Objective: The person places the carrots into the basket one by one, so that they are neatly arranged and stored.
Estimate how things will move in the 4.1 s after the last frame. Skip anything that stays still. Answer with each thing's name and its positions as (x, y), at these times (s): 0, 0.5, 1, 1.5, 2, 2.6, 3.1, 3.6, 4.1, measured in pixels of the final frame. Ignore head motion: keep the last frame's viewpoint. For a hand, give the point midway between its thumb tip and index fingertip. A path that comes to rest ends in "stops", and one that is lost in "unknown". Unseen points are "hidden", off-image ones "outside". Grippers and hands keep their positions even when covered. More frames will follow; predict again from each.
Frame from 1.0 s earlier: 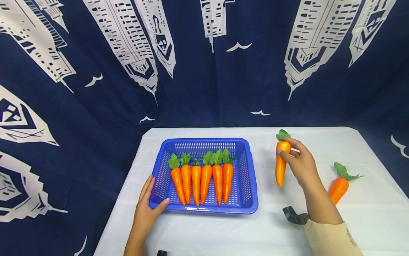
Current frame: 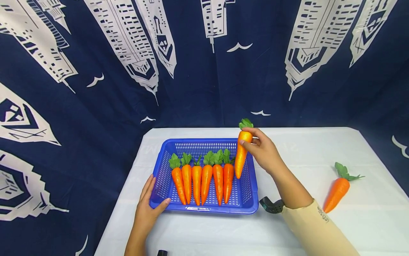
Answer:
light orange toy carrot: (242, 151) (224, 153) (216, 160) (211, 169) (212, 174) (215, 181) stops
right hand: (246, 135) (226, 139) (218, 147) (212, 158) (212, 164) (213, 171) (214, 157) (225, 139) (249, 132)

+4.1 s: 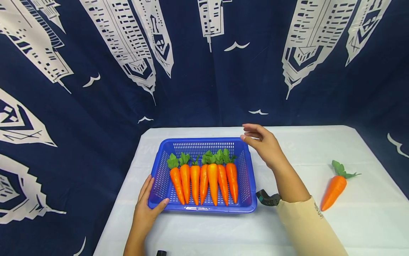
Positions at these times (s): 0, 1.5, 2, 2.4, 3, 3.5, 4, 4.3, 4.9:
deep orange toy carrot: (335, 188) (335, 188) (335, 188) (337, 193) (339, 196) (334, 191) (319, 181) (309, 175) (287, 166)
right hand: (247, 131) (323, 157) (344, 166) (346, 171) (340, 179) (338, 173) (325, 163) (313, 157) (291, 148)

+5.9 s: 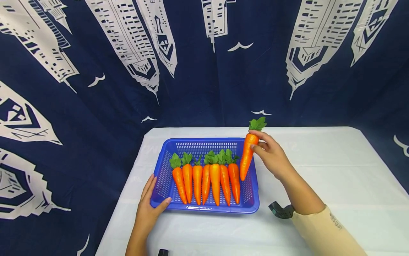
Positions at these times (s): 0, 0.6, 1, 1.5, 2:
deep orange toy carrot: (248, 152) (220, 150) (209, 154) (206, 165) (204, 175)
right hand: (254, 138) (225, 139) (213, 143) (206, 156) (205, 164)

